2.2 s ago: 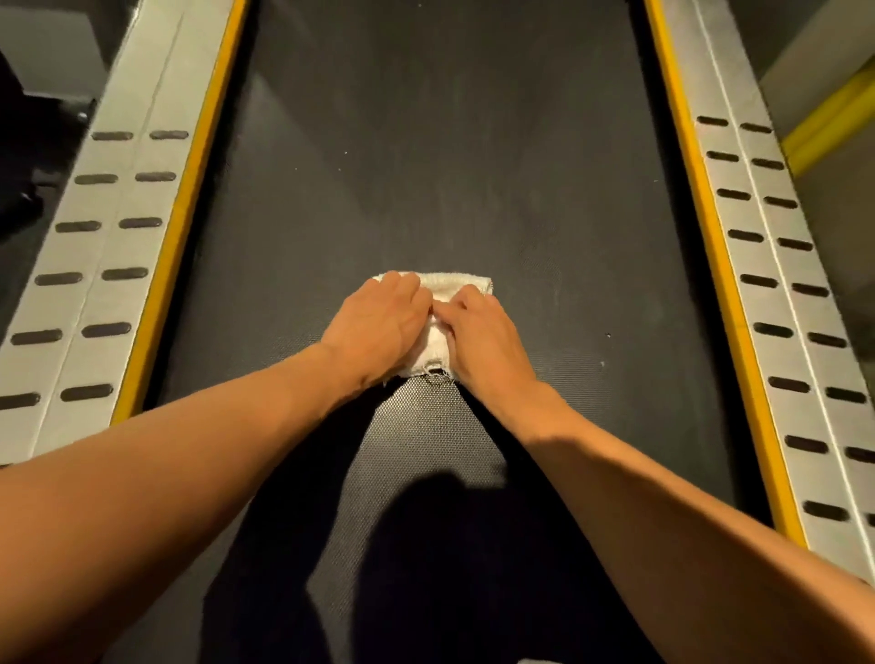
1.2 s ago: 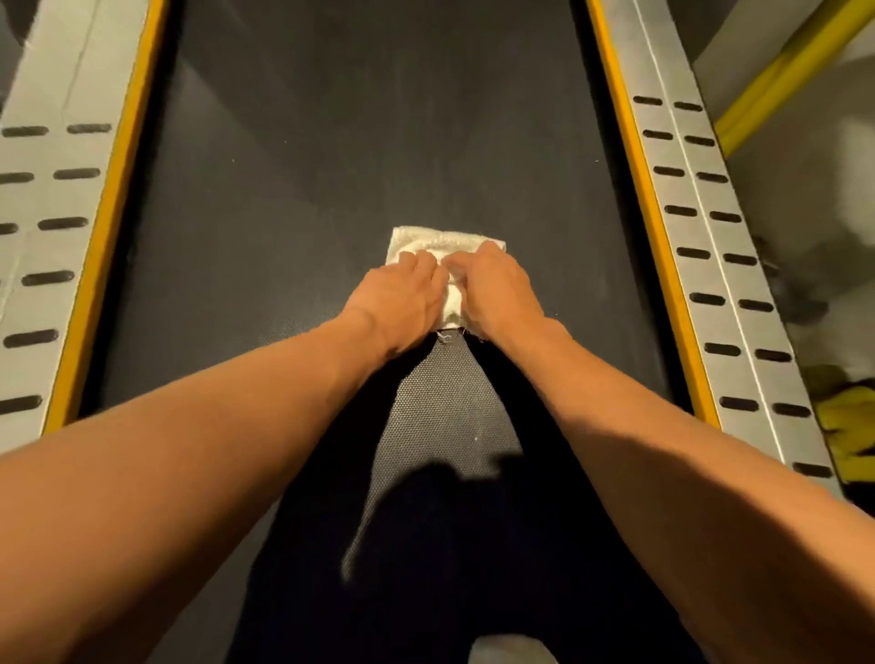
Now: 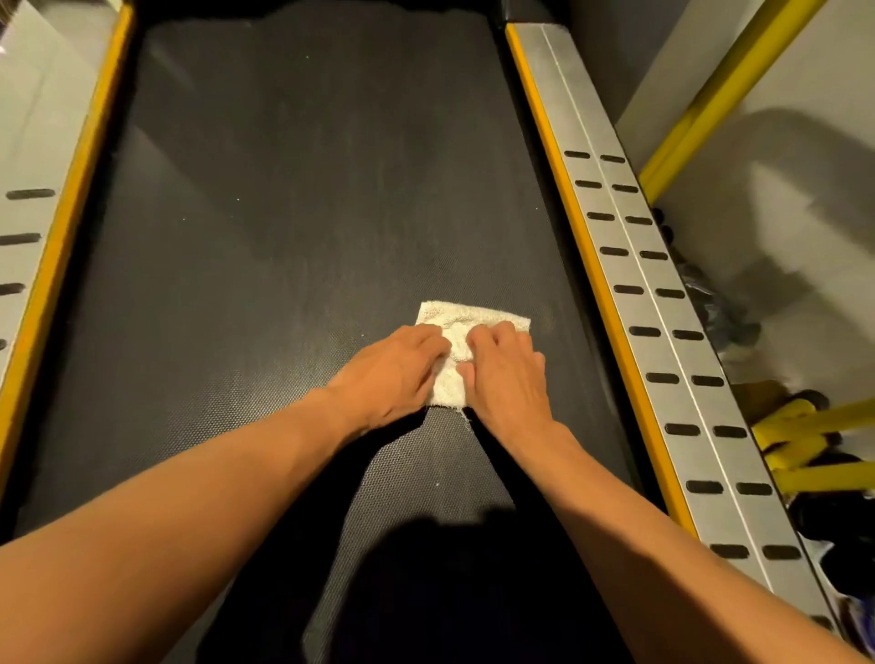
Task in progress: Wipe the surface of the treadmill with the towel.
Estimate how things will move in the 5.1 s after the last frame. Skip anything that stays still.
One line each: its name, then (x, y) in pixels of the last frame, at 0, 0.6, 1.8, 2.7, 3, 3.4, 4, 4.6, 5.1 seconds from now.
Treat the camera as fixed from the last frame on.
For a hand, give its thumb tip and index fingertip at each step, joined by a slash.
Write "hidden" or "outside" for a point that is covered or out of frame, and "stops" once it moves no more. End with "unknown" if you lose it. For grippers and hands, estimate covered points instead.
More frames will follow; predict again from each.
small white towel: (465, 350) (486, 356) (540, 370) (457, 371) (430, 404) (409, 405) (336, 405) (295, 439) (230, 423)
left hand: (444, 359)/(439, 361) (432, 373)/(429, 347) (438, 379)/(424, 354) (408, 367)/(425, 333) (409, 403)/(392, 398) (393, 399)/(387, 391) (331, 394)/(321, 375) (276, 437)/(276, 415) (209, 434)/(205, 414)
right hand: (465, 361)/(472, 343) (505, 365)/(489, 349) (572, 368)/(562, 341) (481, 371)/(466, 350) (435, 410)/(430, 392) (411, 402)/(401, 395) (351, 417)/(336, 409) (309, 435)/(291, 434) (220, 434)/(246, 435)

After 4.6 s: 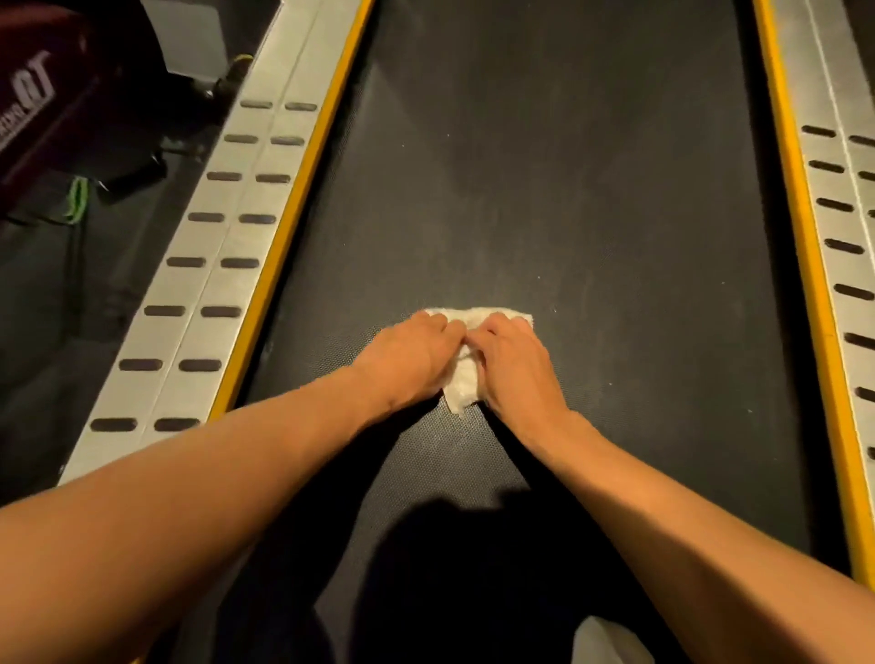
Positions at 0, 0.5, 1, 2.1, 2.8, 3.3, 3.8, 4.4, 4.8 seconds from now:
small white towel: (468, 353) (422, 324) (377, 318) (358, 364) (317, 384) (311, 402) (316, 413) (333, 425) (350, 420)
left hand: (458, 345)/(457, 328) (404, 328)/(400, 312) (351, 317)/(352, 307) (335, 361)/(335, 349) (300, 379)/(296, 367) (297, 409)/(292, 390) (305, 413)/(297, 395) (323, 418)/(317, 401) (340, 415)/(332, 393)
right hand: (478, 354)/(463, 349) (416, 329)/(433, 337) (391, 314)/(372, 303) (374, 360)/(359, 344) (327, 379)/(318, 369) (322, 409)/(308, 386) (323, 408)/(315, 393) (337, 425)/(318, 406) (354, 419)/(342, 404)

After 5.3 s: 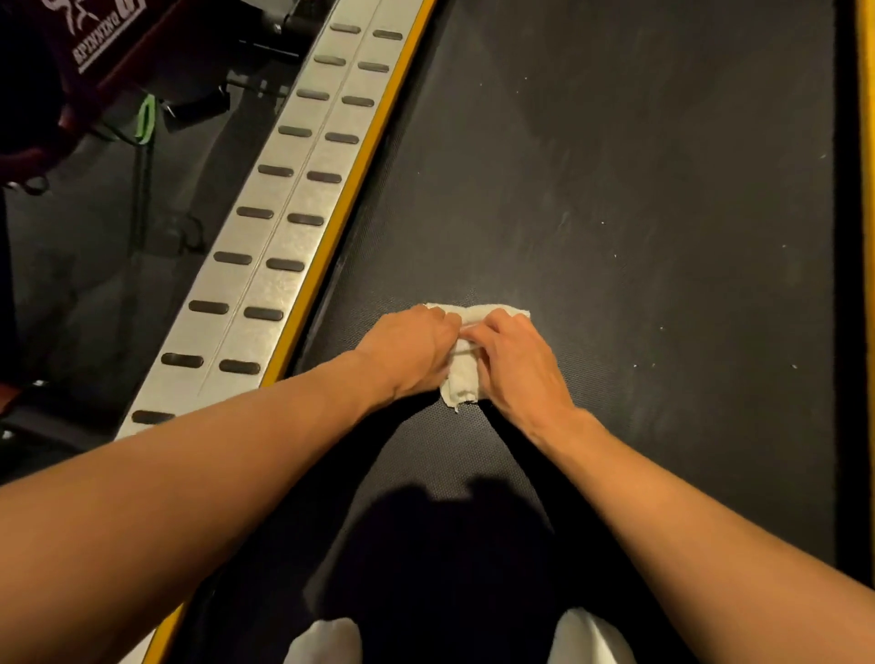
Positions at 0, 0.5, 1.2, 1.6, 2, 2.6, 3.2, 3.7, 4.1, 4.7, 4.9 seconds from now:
small white towel: (468, 349) (486, 342) (496, 327) (524, 336) (552, 345) (583, 348) (622, 371) (676, 391) (698, 408) (740, 443) (759, 439)
left hand: (460, 350)/(449, 326) (471, 333)/(465, 322) (480, 331)/(468, 324) (509, 345)/(496, 334) (541, 357)/(529, 336) (567, 370)/(572, 329) (606, 392)/(612, 345) (652, 405)/(659, 380) (666, 423)/(680, 390) (697, 464)/(729, 419) (720, 458)/(758, 414)
right hand: (466, 349)/(454, 336) (509, 344)/(486, 322) (518, 329)/(498, 310) (528, 333)/(515, 333) (570, 373)/(550, 336) (608, 376)/(585, 334) (625, 399)/(609, 384) (708, 425)/(683, 413) (725, 441)/(699, 432) (752, 487)/(749, 436) (762, 462)/(759, 441)

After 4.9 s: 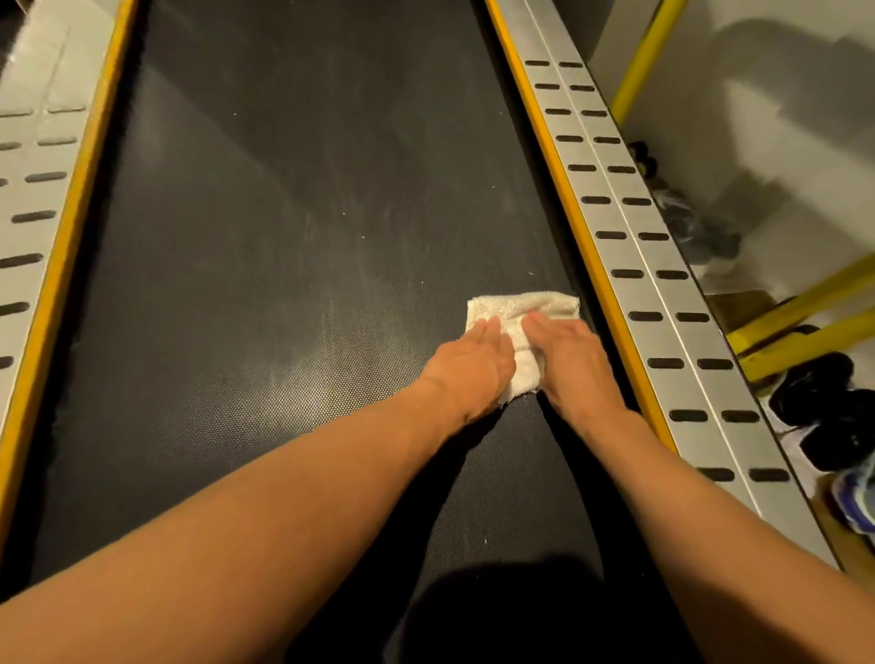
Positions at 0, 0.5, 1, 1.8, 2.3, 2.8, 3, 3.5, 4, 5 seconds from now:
small white towel: (521, 340) (545, 360) (532, 380) (423, 411) (373, 404) (342, 402) (332, 426) (259, 428) (209, 430) (144, 459)
left hand: (494, 368)/(508, 319) (520, 400)/(532, 347) (511, 400)/(524, 359) (410, 412)/(406, 402) (354, 401)/(346, 397) (317, 396)/(309, 384) (312, 431)/(318, 402) (238, 431)/(235, 405) (188, 441)/(183, 421) (113, 472)/(107, 457)
right hand: (539, 358)/(527, 342) (559, 384)/(549, 347) (508, 394)/(514, 380) (437, 418)/(420, 410) (380, 408)/(366, 411) (359, 401)/(342, 399) (333, 450)/(318, 444) (275, 439)/(261, 450) (216, 446)/(207, 457) (165, 475)/(137, 494)

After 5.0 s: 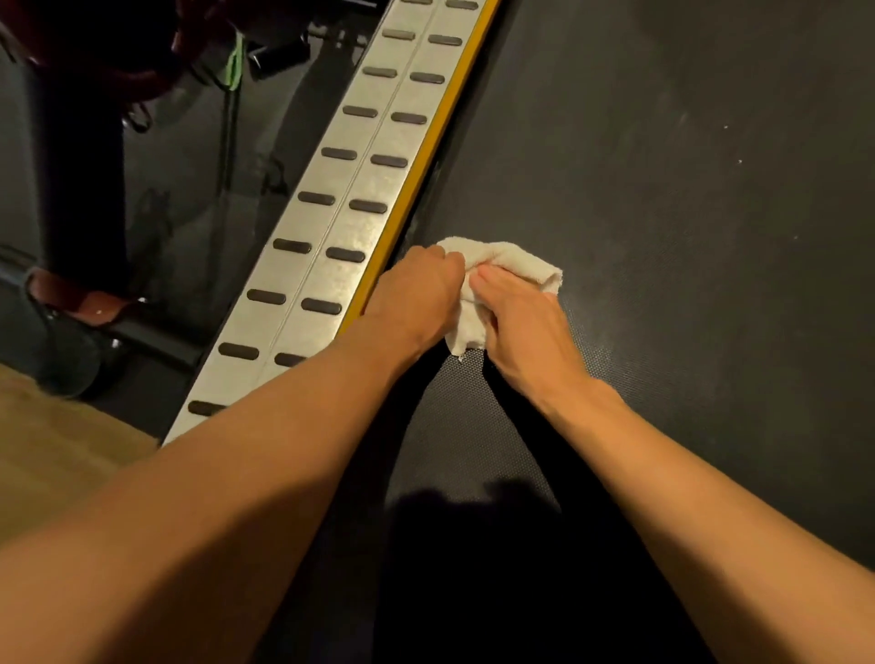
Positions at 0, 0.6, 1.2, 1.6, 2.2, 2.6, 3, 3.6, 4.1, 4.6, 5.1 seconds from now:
small white towel: (481, 290) (454, 314) (459, 340) (486, 369) (545, 366) (565, 386) (592, 406) (629, 412) (647, 421) (680, 430) (706, 422)
left hand: (453, 289)/(449, 275) (427, 303)/(424, 289) (436, 342)/(430, 319) (453, 391)/(456, 355) (517, 382)/(516, 354) (541, 380)/(541, 363) (561, 412)/(569, 379) (609, 410)/(611, 382) (626, 424)/(635, 390) (672, 432)/(670, 405) (687, 430)/(686, 417)
right hand: (488, 312)/(477, 315) (461, 337)/(447, 335) (454, 355)/(441, 353) (497, 383)/(490, 393) (555, 376)/(536, 345) (571, 384)/(558, 405) (593, 412)/(576, 412) (625, 413)/(611, 420) (636, 432)/(633, 434) (666, 446)/(651, 448) (690, 436)/(695, 443)

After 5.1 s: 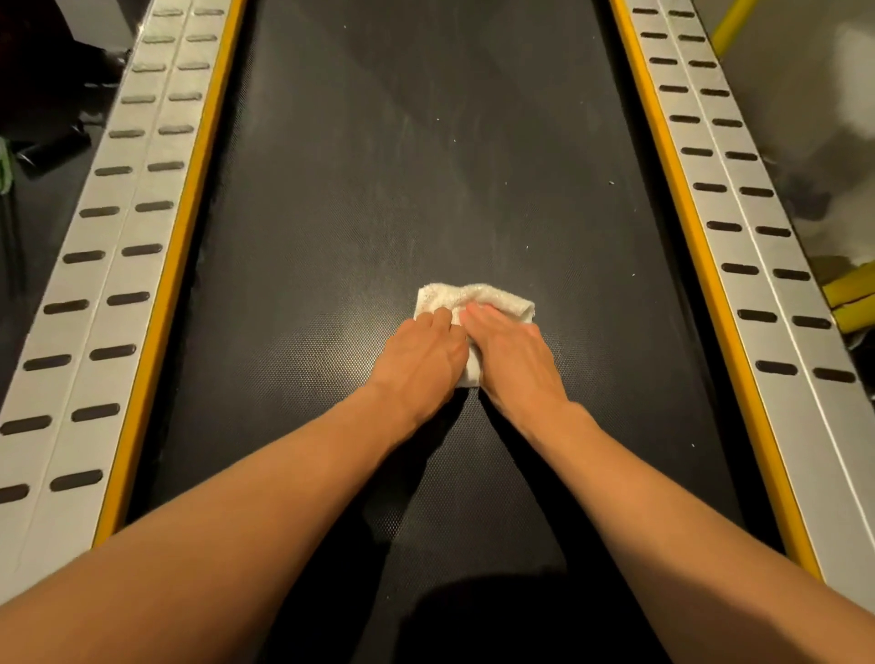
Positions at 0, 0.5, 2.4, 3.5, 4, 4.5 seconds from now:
small white towel: (470, 329) (500, 316) (633, 350) (597, 400) (563, 393) (493, 395)
left hand: (455, 338)/(457, 331) (484, 337)/(485, 317) (594, 380)/(609, 329) (551, 395)/(552, 383) (525, 373)/(533, 359) (450, 386)/(457, 364)
right hand: (469, 345)/(470, 348) (510, 330)/(492, 315) (626, 369)/(626, 335) (562, 417)/(561, 369) (530, 405)/(514, 373) (468, 418)/(447, 384)

